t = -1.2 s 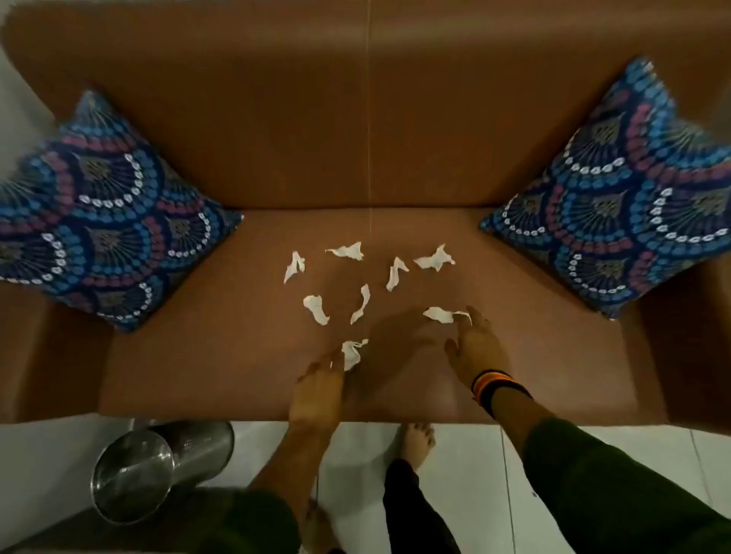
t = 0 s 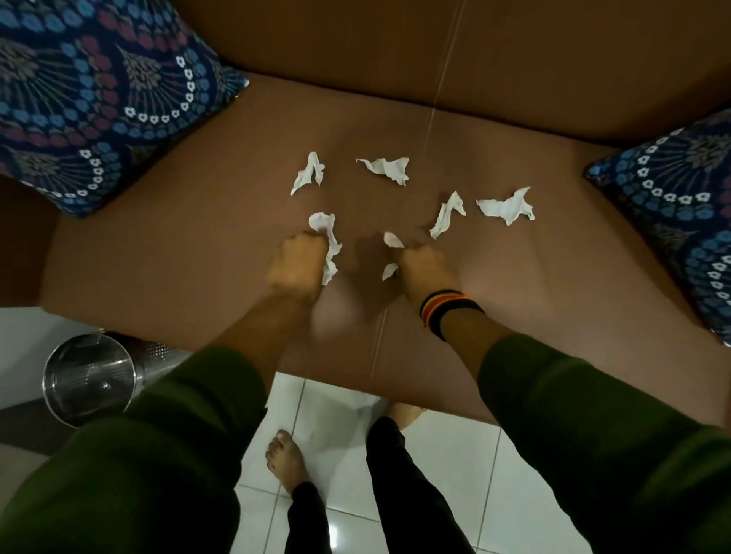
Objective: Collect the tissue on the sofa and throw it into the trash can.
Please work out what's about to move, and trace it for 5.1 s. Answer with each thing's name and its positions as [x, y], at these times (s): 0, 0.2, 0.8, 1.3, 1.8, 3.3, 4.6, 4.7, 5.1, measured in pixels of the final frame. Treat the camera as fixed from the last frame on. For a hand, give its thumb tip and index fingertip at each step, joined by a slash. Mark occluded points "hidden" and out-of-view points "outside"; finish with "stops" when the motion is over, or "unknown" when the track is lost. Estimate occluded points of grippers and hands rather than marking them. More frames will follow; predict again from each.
crumpled white tissue: [330, 267] [325, 268] [322, 250] [65, 388] hidden hidden hidden hidden hidden
crumpled white tissue: [326, 228] [326, 228] [136, 315] outside hidden hidden hidden hidden hidden
crumpled white tissue: [393, 241] [403, 257] [365, 273] [15, 346] hidden hidden hidden hidden hidden
crumpled white tissue: [389, 271] [395, 288] [369, 301] [90, 365] hidden hidden hidden hidden hidden
crumpled white tissue: [387, 169] [387, 169] [387, 169] [387, 169] hidden [506, 238] hidden hidden hidden
crumpled white tissue: [447, 214] [447, 214] [447, 214] hidden hidden [446, 218] [55, 403] [61, 398] hidden
crumpled white tissue: [507, 207] [507, 207] [507, 207] hidden hidden [500, 210] [79, 380] [80, 380] hidden
left hand: [328, 256]/[321, 239] [312, 268]/[313, 259] [306, 247]/[309, 250] [43, 385]/[57, 382] [54, 407]/[56, 392] [431, 219]/[462, 174] [12, 412]/[18, 410] [29, 405]/[39, 406] [21, 403]/[36, 400]
right hand: [407, 267]/[395, 253] [410, 282]/[405, 277] [388, 299]/[381, 302] [104, 357]/[96, 361] [77, 398]/[66, 381] [517, 226]/[528, 171] [60, 377]/[64, 375] [61, 378]/[63, 377] [57, 372]/[56, 360]

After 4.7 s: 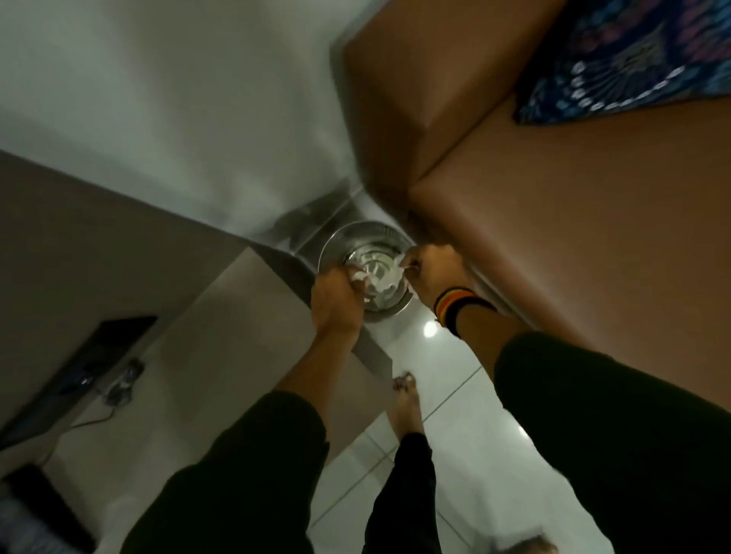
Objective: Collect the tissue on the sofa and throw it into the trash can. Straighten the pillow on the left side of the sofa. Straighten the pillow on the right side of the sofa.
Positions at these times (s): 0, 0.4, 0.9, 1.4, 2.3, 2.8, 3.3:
blue patterned pillow: [640, 51] [640, 51] [640, 51] outside outside stops
left hand: [360, 274]/[357, 277] [363, 270]/[362, 272] outside outside outside outside outside
right hand: [408, 269]/[401, 267] [424, 265]/[413, 249] outside outside outside outside outside

